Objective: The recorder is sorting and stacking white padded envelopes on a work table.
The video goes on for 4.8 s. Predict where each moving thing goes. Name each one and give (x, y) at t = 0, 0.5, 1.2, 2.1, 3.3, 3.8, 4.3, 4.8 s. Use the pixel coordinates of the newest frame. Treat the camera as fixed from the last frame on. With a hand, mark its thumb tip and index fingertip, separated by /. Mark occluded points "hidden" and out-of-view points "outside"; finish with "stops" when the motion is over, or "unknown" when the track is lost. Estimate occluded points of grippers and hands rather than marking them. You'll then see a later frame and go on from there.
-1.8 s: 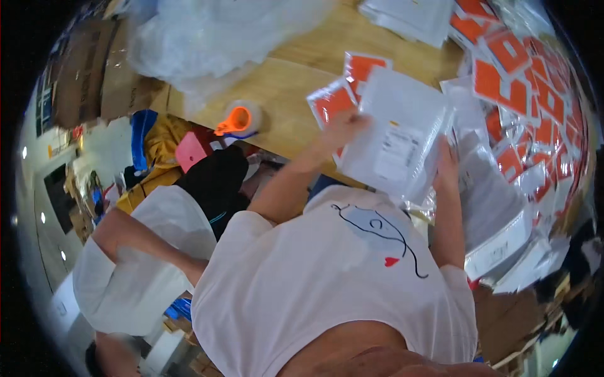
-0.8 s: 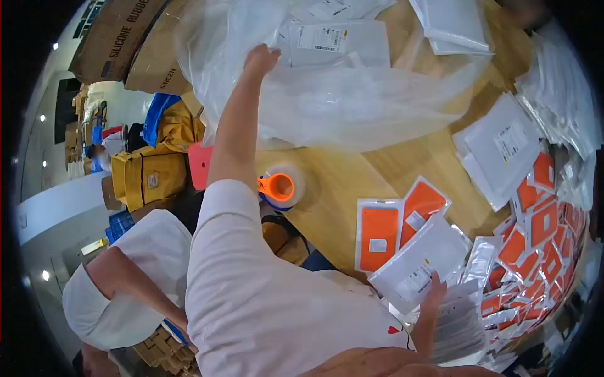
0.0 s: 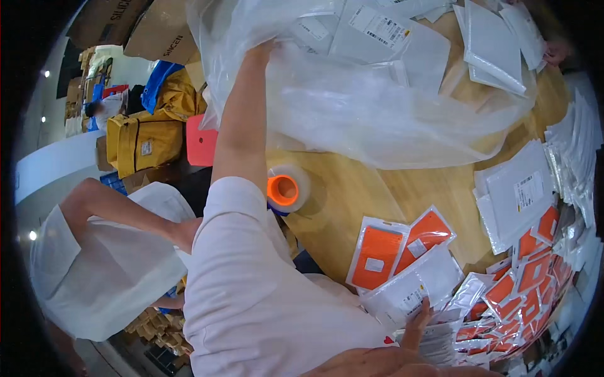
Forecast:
stack of white padded envelopes: (412, 287) (411, 293) (413, 289) (437, 325) (417, 321) (416, 313) stops
large translucent plastic bag: (340, 99) (346, 106) (332, 104) (396, 312) stops
white padded envelope: hidden hidden hidden (428, 289) (440, 270) (436, 266) (436, 287) (449, 263)
left hand: (274, 34)/(281, 36) (275, 34)/(270, 25) (375, 26)/(373, 22) (376, 293)/(367, 284) (394, 316)/(393, 305) (411, 262)/(408, 254) (411, 283)/(413, 278) (418, 271)/(415, 254)
right hand: (422, 304)/(427, 297) (424, 303)/(425, 297) (427, 300)/(425, 295) (438, 338)/(439, 333) (422, 331)/(420, 322) (421, 328)/(419, 322) (421, 327)/(419, 320) (417, 324)/(414, 320)

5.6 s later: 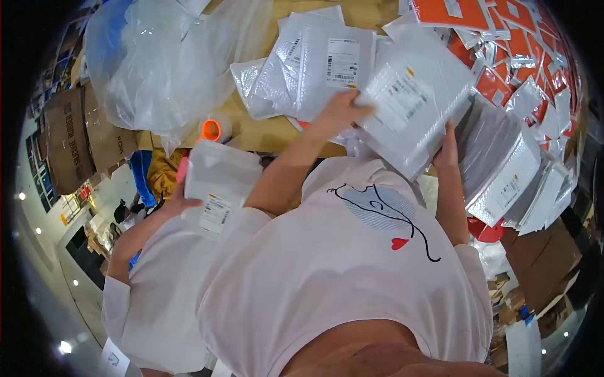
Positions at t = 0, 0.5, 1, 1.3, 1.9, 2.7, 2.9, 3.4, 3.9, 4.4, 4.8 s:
stack of white padded envelopes: (408, 151) (412, 113) (409, 113) (431, 118) (412, 121) (409, 113) (407, 117) (400, 135) (406, 130) (396, 143) (410, 116)
white padded envelope: (413, 94) (412, 109) (409, 110) hidden hidden hidden hidden hidden hidden hidden hidden
white padded envelope: (335, 71) (335, 71) (336, 75) (373, 110) (412, 110) (409, 110) (407, 114) (395, 142) (407, 131) hidden hidden
white padded envelope: (285, 61) (285, 61) (285, 61) (285, 61) (285, 61) (311, 54) (343, 77) (422, 116) (396, 80) (416, 105) (414, 108)
left hand: (370, 112)/(366, 107) (372, 122)/(361, 120) (307, 88)/(302, 85) (336, 73)/(341, 74) (428, 101)/(435, 87) (281, 57)/(286, 54) (338, 66)/(346, 68) (472, 81)/(476, 77) (359, 84)/(348, 57) (382, 110)/(389, 105) (391, 111)/(397, 107)
right hand: (441, 124)/(432, 125) (432, 122)/(428, 121) (426, 125)/(428, 124) (428, 127)/(427, 125) (432, 127)/(429, 123) (428, 126)/(430, 120) (428, 126)/(432, 119) (430, 128)/(432, 118) (426, 132)/(428, 121) (431, 130)/(425, 124) (435, 132)/(426, 125)

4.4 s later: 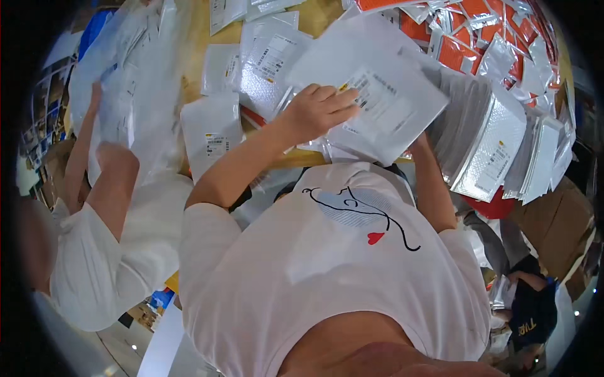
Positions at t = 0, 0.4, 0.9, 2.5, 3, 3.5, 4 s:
stack of white padded envelopes: (373, 137) (377, 107) (382, 100) (366, 112) (373, 111) (376, 108) (380, 111)
white padded envelope: (272, 64) (272, 64) (276, 64) (365, 111) (369, 109) (372, 107) (378, 111)
white padded envelope: hidden (304, 87) (304, 87) (304, 87) (296, 66) (288, 49) (313, 62)
left hand: (339, 108)/(344, 101) (353, 107)/(358, 101) (256, 73)/(244, 69) (318, 41)/(309, 27) (280, 68)/(264, 64) (253, 59)/(256, 47) (279, 76)/(281, 65)

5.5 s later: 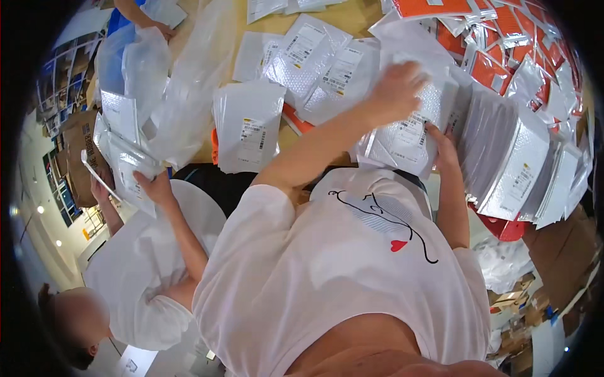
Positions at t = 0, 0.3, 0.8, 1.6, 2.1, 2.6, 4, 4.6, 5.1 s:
stack of white padded envelopes: (404, 123) (406, 114) (422, 125) (408, 113) (416, 113) (421, 112) (411, 109) (420, 133) (412, 114)
white padded envelope: (406, 118) (409, 111) (427, 122) hidden hidden hidden hidden hidden hidden
white padded envelope: (304, 55) (297, 53) (396, 112) (422, 103) (415, 102) (419, 106) hidden hidden hidden
white padded envelope: (342, 77) (342, 77) (342, 77) (344, 84) (335, 88) (337, 108) (407, 105) hidden hidden
white padded envelope: (255, 57) (255, 57) (255, 57) (255, 57) (255, 57) (255, 57) (270, 62) (432, 126) (416, 113)
left hand: (418, 104)/(426, 78) (311, 82)/(302, 73) (363, 101)/(375, 99) (329, 83)/(309, 71) (305, 76)/(306, 72) (352, 83)/(352, 77) (299, 78)/(292, 74) (384, 141)/(387, 136) (387, 156)/(389, 144)
right hand: (429, 127)/(431, 120) (426, 125)/(429, 118) (436, 120)/(430, 119) (434, 118)/(427, 119) (431, 122)/(426, 121) (430, 120)/(427, 120) (425, 119)/(424, 118) (447, 124)/(434, 120) (455, 117)/(435, 116)

